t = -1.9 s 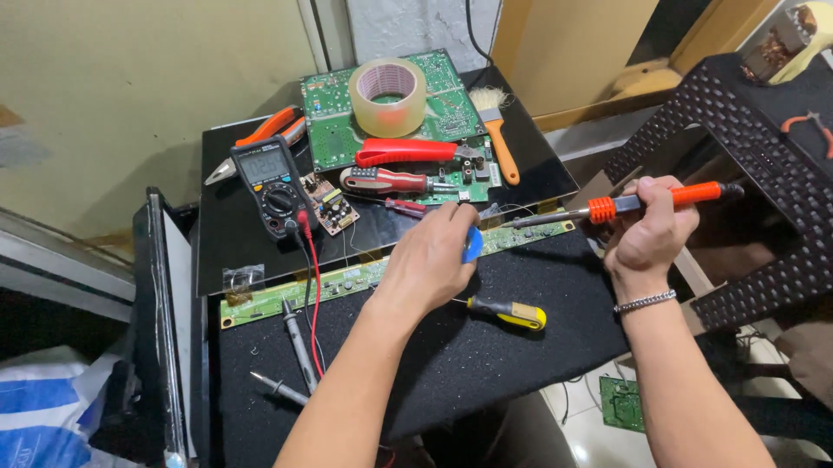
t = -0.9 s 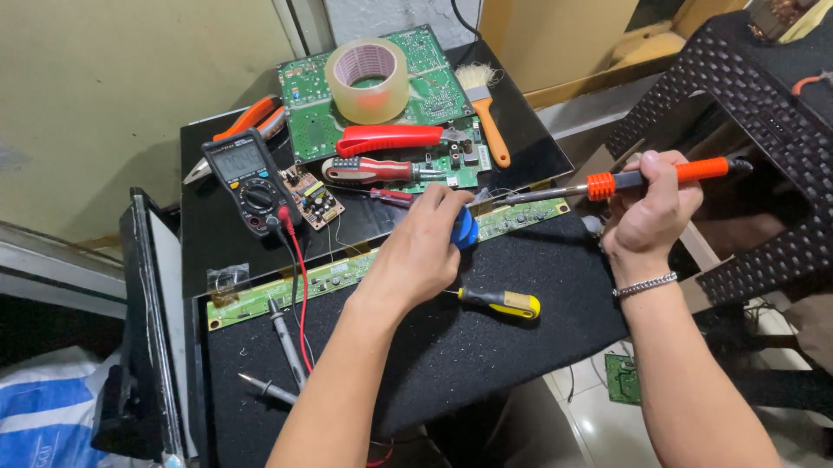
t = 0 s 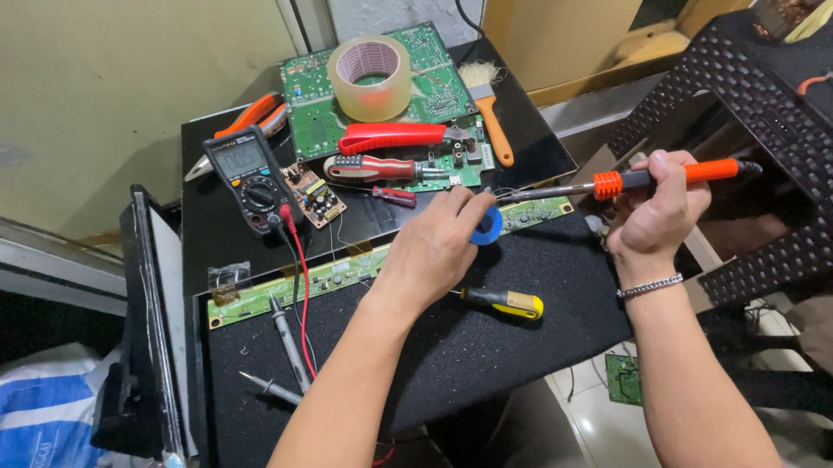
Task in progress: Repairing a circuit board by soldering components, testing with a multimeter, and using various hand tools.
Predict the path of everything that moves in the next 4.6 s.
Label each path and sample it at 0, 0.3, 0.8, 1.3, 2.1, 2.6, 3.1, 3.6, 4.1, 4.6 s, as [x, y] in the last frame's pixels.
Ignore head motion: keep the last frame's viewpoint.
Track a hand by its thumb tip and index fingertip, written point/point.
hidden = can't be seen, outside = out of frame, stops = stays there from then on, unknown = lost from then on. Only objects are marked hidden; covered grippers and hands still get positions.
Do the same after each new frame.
orange-handled soldering iron: [631, 181] [638, 179] [645, 180] [605, 196] stops
blue solder wire spool: [485, 226] [487, 224] [479, 220] [453, 200] stops
left hand: [459, 238]/[486, 203] [463, 237]/[486, 201] [470, 241]/[476, 201] [450, 222]/[446, 178] stops
right hand: [661, 160]/[652, 178] [671, 160]/[661, 181] [678, 161]/[662, 178] [622, 173]/[613, 184] stops

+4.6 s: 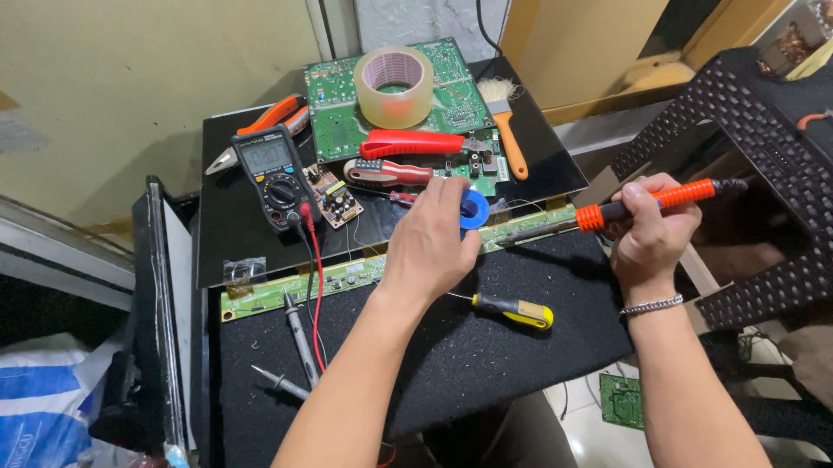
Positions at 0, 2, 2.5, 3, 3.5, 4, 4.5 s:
orange-handled soldering iron: [614, 211] [527, 222] [499, 226] hidden hidden hidden hidden
blue solder wire spool: [472, 209] hidden hidden [246, 366] [268, 366] [265, 371] [265, 377]
right hand: [632, 189]/[624, 200] [531, 219]/[526, 223] [511, 225]/[505, 238] [558, 221]/[554, 223] [547, 256]/[521, 244] [547, 281]/[545, 268] [579, 231]/[585, 233]

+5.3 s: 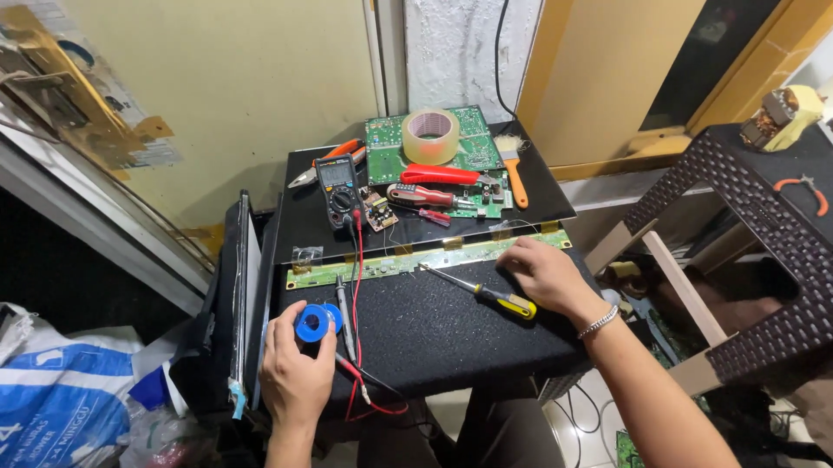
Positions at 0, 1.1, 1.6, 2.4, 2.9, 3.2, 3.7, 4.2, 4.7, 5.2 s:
red utility knife: [444, 175] [513, 137] [565, 246] stops
left hand: [329, 328]/[302, 307] [326, 324]/[295, 300] [407, 302]/[388, 281] [477, 265]/[472, 256] stops
right hand: [510, 267]/[500, 268] [501, 160]/[516, 143] [512, 244]/[507, 234] [508, 251]/[501, 243] stops

